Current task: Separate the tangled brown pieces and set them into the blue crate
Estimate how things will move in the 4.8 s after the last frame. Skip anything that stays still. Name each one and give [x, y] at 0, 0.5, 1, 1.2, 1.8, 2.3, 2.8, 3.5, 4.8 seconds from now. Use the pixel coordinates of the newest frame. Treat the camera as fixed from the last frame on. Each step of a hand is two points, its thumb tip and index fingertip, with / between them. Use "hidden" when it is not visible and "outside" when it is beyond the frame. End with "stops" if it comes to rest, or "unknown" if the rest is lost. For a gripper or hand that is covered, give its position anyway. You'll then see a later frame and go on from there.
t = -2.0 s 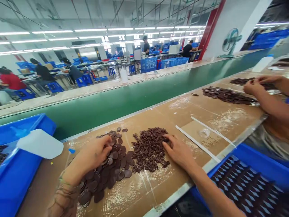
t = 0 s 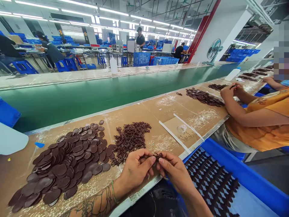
brown oval disc: [144, 159] [156, 167] [156, 166] [157, 167] [157, 167] [156, 168] [157, 168] [154, 162] [148, 160]
small brown pronged piece: [158, 156] [198, 133] [188, 127] [188, 127] [188, 127] [189, 127] [188, 126] [196, 144] [206, 172]
left hand: [159, 157]/[156, 162] [159, 167]/[157, 171] [158, 165]/[160, 168] [158, 167]/[160, 169] [157, 166]/[160, 170] [157, 167]/[160, 171] [158, 168]/[160, 171] [156, 160]/[158, 169] [152, 160]/[152, 163]
right hand: [160, 158]/[157, 160] [194, 133]/[198, 142] [189, 124]/[194, 129] [188, 124]/[194, 129] [188, 124]/[194, 129] [188, 124]/[194, 130] [188, 123]/[194, 130] [197, 143]/[198, 151] [208, 168]/[208, 180]

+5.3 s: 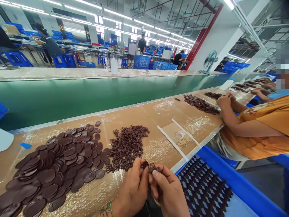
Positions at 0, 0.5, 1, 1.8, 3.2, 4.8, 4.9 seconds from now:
brown oval disc: [145, 165] [145, 165] [145, 166] [147, 170] hidden [154, 173] [153, 174]
left hand: [148, 166]/[148, 170] [144, 169]/[146, 168] [145, 167]/[147, 169] [146, 174]/[151, 167] unknown
right hand: [153, 169]/[151, 174] [148, 167]/[147, 169] unknown

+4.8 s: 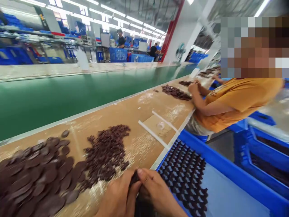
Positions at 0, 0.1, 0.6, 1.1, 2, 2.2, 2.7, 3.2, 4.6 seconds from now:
brown oval disc: [135, 177] [133, 179] [134, 179] [132, 178] [131, 172] [137, 173] [213, 182] [206, 185] hidden
small brown pronged piece: [137, 175] [135, 176] [135, 176] [136, 177] [135, 171] [140, 172] [211, 181] [205, 184] hidden
left hand: [133, 184]/[137, 177] [135, 185]/[138, 179] [136, 184]/[138, 181] [135, 184]/[135, 171] [132, 177]/[130, 171] unknown
right hand: [136, 171]/[138, 188] [136, 169]/[139, 186] [136, 170]/[142, 186] [141, 172]/[146, 197] [138, 170]/[138, 179] [141, 169]/[141, 178] [211, 173]/[210, 178] [203, 181]/[204, 183] unknown

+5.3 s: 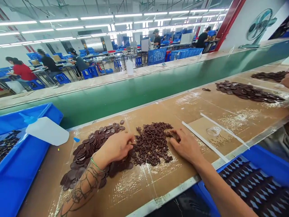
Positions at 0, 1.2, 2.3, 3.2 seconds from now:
small brown pronged piece: hidden [176, 137] [218, 153] [224, 131]
left hand: [132, 146]/[135, 145] [171, 162]/[176, 157] [175, 172]/[181, 166] [180, 174]/[186, 174]
right hand: [172, 137]/[169, 134] [180, 138]/[175, 135] [216, 152]/[216, 157] [224, 126]/[227, 130]

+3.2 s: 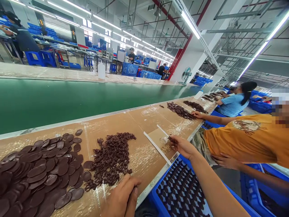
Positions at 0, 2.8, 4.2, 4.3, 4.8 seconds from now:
small brown pronged piece: [169, 139] [141, 183] [131, 178] [131, 178] [133, 179]
left hand: [136, 187]/[141, 184] [132, 178]/[129, 178] [126, 185]/[128, 180] [126, 187]/[128, 180] [128, 189]/[130, 183]
right hand: [169, 135]/[171, 138] [140, 186]/[139, 188] [129, 179]/[129, 188] [130, 178]/[129, 187] [131, 178]/[132, 189]

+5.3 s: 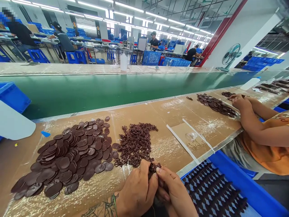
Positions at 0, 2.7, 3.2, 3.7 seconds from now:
right hand: [158, 167]/[161, 182] [156, 164]/[156, 173] unknown

